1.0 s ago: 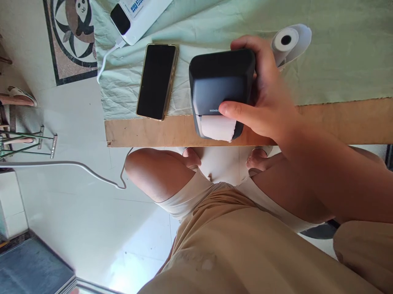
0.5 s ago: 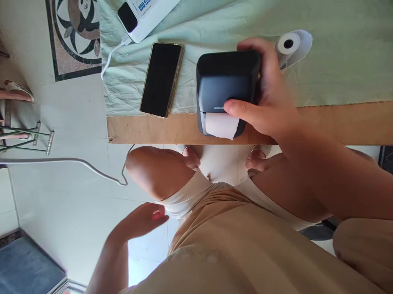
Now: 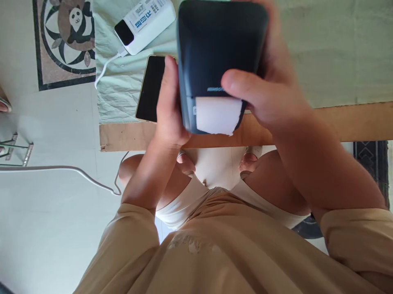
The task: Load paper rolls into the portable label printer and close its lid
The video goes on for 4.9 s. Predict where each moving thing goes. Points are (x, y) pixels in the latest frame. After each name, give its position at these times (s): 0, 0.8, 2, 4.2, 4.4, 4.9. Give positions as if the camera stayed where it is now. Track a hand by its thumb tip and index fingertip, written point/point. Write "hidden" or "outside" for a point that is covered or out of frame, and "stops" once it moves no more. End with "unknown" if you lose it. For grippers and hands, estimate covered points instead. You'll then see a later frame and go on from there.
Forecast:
black portable label printer: (220, 67) (212, 98) (211, 92) stops
white paper roll with narrow core: (266, 62) (266, 62) (266, 62) (258, 70) (255, 72) (256, 63)
white paper roll with wide core: (217, 114) (210, 123) outside (310, 34) stops
left hand: (148, 57)/(198, 57) (167, 68)/(203, 87) (196, 77)/(207, 92) (198, 76)/(207, 93) (198, 77)/(207, 92) (203, 80)/(208, 92)

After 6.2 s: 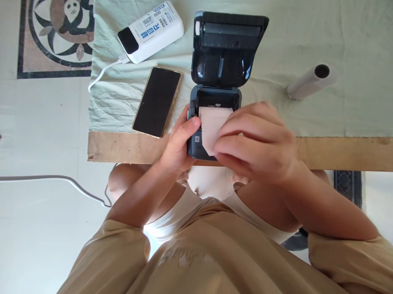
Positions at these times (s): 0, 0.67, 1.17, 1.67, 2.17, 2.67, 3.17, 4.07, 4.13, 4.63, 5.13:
black portable label printer: (214, 110) (215, 116) (216, 124) (215, 124) (214, 124) (226, 119) (229, 119) (214, 116) (214, 116) (216, 116) (220, 117)
white paper roll with narrow core: (215, 124) (214, 136) (213, 154) (211, 150) (207, 150) (224, 125) (228, 130) (256, 101) stops
left hand: (200, 107)/(206, 112) (217, 128)/(203, 107) (201, 118)/(208, 117) (190, 98)/(214, 110) (194, 102)/(208, 115) (212, 110)/(214, 115) (218, 122)/(218, 117) (195, 110)/(201, 115) (195, 110)/(202, 115) (195, 109)/(206, 108) (206, 114)/(210, 114)
right hand: (216, 139)/(214, 153) (232, 114)/(230, 107) (217, 138)/(219, 90) (228, 122)/(226, 86) (220, 141)/(218, 96) (265, 91)/(273, 103) (237, 136)/(227, 121) (245, 116)/(249, 94) (252, 111)/(258, 87) (290, 95)/(297, 70) unknown

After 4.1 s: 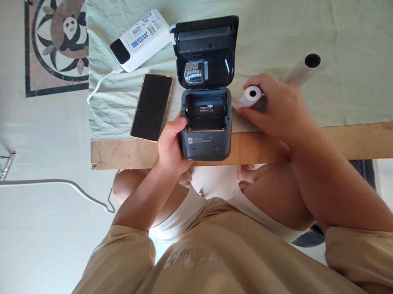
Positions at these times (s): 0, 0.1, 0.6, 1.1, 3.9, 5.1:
black portable label printer: (206, 117) (206, 117) (208, 116) (212, 117) (215, 122) (210, 123)
white paper roll with wide core: (304, 70) (304, 70) (302, 71) hidden (214, 140) (369, 29)
left hand: (186, 112)/(194, 117) (187, 112)/(195, 117) (186, 112)/(199, 109) (197, 115)/(202, 115) (194, 104)/(204, 114) (191, 102)/(206, 114)
right hand: (240, 113)/(242, 91) (246, 108)/(249, 83) (285, 89)/(290, 62) unknown

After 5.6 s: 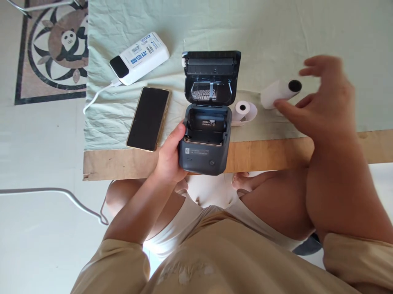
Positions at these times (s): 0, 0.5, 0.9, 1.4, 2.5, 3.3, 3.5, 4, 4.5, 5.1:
white paper roll with narrow core: (241, 110) (241, 111) (253, 97) (214, 123) (210, 143) (207, 161) (209, 159) (202, 160) (214, 138) (251, 106)
left hand: (183, 113)/(201, 129) (181, 119)/(198, 126) (184, 112)/(195, 125) (193, 123)/(196, 120) (213, 150)/(199, 121) (195, 131)/(198, 127) (188, 121)/(198, 128) (189, 115)/(192, 132) (200, 123)/(205, 120) (188, 120)/(196, 121)
right hand: (271, 98)/(296, 71) (224, 117)/(227, 93) (236, 107)/(256, 70) (216, 125)/(200, 114) (232, 102)/(233, 80) (207, 143)/(204, 108) (206, 137)/(205, 104) (206, 152)/(204, 109) (229, 118)/(230, 123) (248, 115)/(245, 93)

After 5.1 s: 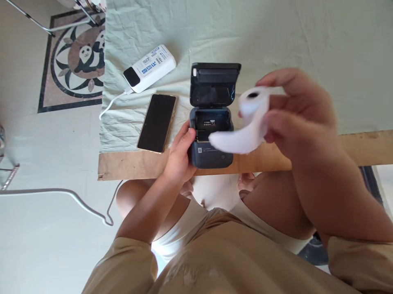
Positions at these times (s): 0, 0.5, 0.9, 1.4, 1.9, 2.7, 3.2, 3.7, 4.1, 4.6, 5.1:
black portable label printer: (212, 129) (205, 128) (206, 128) (208, 128) (208, 128) (213, 130) (215, 131) (216, 132) (212, 131) (217, 137) (214, 140)
white paper roll with narrow core: (253, 109) (248, 113) stops
white paper roll with wide core: (285, 97) (285, 97) (286, 96) (287, 95) (281, 96) (264, 98) (244, 113) (218, 124) (212, 139) (218, 148) (214, 170)
left hand: (194, 123)/(201, 124) (186, 118)/(197, 124) (187, 118)/(199, 124) (188, 117)/(198, 122) (191, 118)/(200, 123) (196, 121)/(202, 125) (198, 122)/(204, 125) (201, 125)/(206, 124) (195, 124)/(204, 128) (214, 150)/(204, 118) (196, 139)/(206, 132)
right hand: (250, 118)/(247, 98) (232, 122)/(239, 112) (250, 114)/(253, 98) (274, 104)/(276, 90) unknown

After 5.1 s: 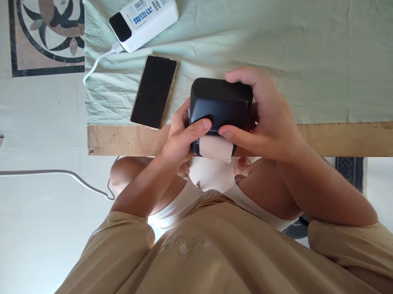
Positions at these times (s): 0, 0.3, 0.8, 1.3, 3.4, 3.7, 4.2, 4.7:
black portable label printer: (219, 114) (220, 114) (221, 113) (216, 112) (219, 103) (218, 104) (218, 104) (224, 106)
white paper roll with narrow core: (262, 85) (262, 85) (262, 85) (262, 85) (262, 85) (257, 90) (264, 80) (240, 93)
white paper roll with wide core: (216, 148) (217, 145) (219, 141) (212, 139) (320, 57) stops
left hand: (198, 109)/(210, 104) (209, 109)/(213, 103) (197, 91)/(212, 94) (193, 87)/(203, 103) (195, 86)/(208, 94) (196, 86)/(206, 96) (196, 87)/(206, 98) (208, 89)/(211, 94)
right hand: (216, 129)/(215, 83) (216, 127)/(217, 84) (220, 122)/(219, 85) (217, 130)/(220, 85) (335, 29)/outside (242, 99)/(239, 78) (255, 87)/(261, 57) (239, 107)/(235, 88)

